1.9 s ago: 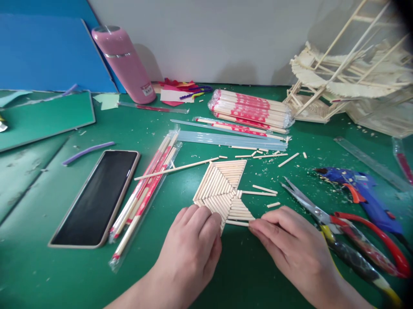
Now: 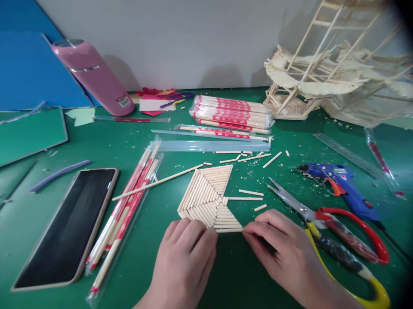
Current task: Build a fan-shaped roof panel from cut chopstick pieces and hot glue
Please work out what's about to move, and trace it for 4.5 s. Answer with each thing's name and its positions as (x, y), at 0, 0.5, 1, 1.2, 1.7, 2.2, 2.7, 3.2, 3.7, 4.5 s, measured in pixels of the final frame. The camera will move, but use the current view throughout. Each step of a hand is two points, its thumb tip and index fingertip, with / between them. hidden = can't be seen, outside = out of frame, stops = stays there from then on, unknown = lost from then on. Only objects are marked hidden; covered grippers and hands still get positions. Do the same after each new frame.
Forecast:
short cut chopstick piece: (228, 230) (229, 229) (227, 228) (226, 227) (226, 227) (227, 226) (268, 221) (268, 221) (268, 221) (229, 226)
left hand: (210, 237)/(217, 242) (211, 237)/(218, 240) (213, 234)/(214, 235) (212, 234)/(214, 235) (213, 233)/(214, 234) (212, 244)/(212, 237) (188, 220)/(190, 226) (192, 221)/(194, 223) (195, 225)/(198, 218) (208, 231)/(211, 216)
right hand: (251, 233)/(244, 234) (251, 232)/(244, 232) (251, 232)/(241, 225) (251, 233)/(240, 226) (250, 231)/(239, 225) (250, 231)/(243, 225) (289, 215)/(303, 229) (306, 202)/(308, 203) (310, 202)/(305, 208) (246, 231)/(248, 233)

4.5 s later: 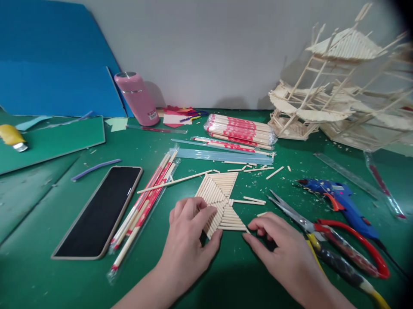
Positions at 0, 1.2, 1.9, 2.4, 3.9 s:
right hand: (249, 232)/(251, 235) (246, 235)/(240, 235) (233, 231)/(231, 235) (235, 231)/(230, 232) (246, 230)/(242, 227)

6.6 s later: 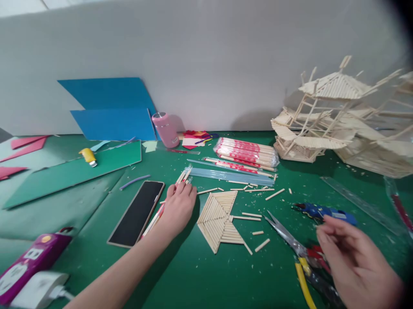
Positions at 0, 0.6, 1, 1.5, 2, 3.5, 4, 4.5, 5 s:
long bare chopstick: (199, 193) (232, 234) (198, 207) (194, 202) (195, 199) (201, 207) (205, 235) (206, 250) (207, 252)
medium chopstick offcut: (259, 190) (259, 190) (259, 190) (254, 187) (286, 186) (253, 190) (256, 194) stops
left hand: (192, 197)/(197, 197) (231, 241)/(240, 237) (204, 211)/(208, 208) (198, 205)/(200, 205) (199, 201)/(203, 202) (205, 211)/(208, 210) (209, 239)/(216, 235) (210, 254)/(218, 246) (211, 257)/(218, 250)

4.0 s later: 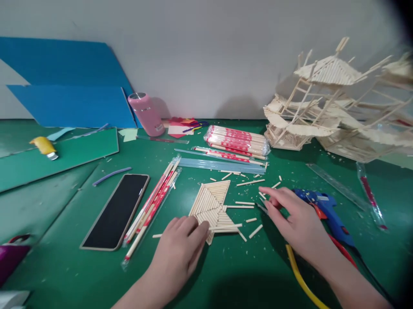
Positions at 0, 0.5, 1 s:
long bare chopstick: (199, 230) (200, 244) (201, 247)
left hand: (203, 233)/(211, 228) (205, 247)/(212, 238) (206, 251)/(213, 243)
right hand: (268, 202)/(259, 191) (286, 240)/(277, 225) (266, 251)/(257, 236)

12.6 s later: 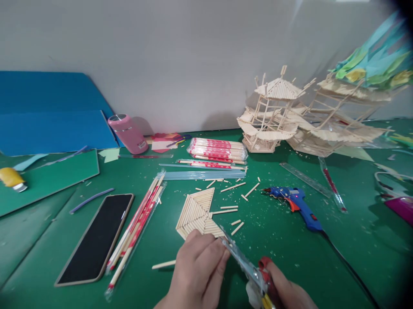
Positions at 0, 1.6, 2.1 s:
red and yellow scissors: hidden (295, 245) (280, 245)
short cut chopstick piece: hidden (198, 233) (211, 242)
left hand: (221, 251)/(230, 264) (196, 239)/(210, 230) (206, 243)/(213, 239)

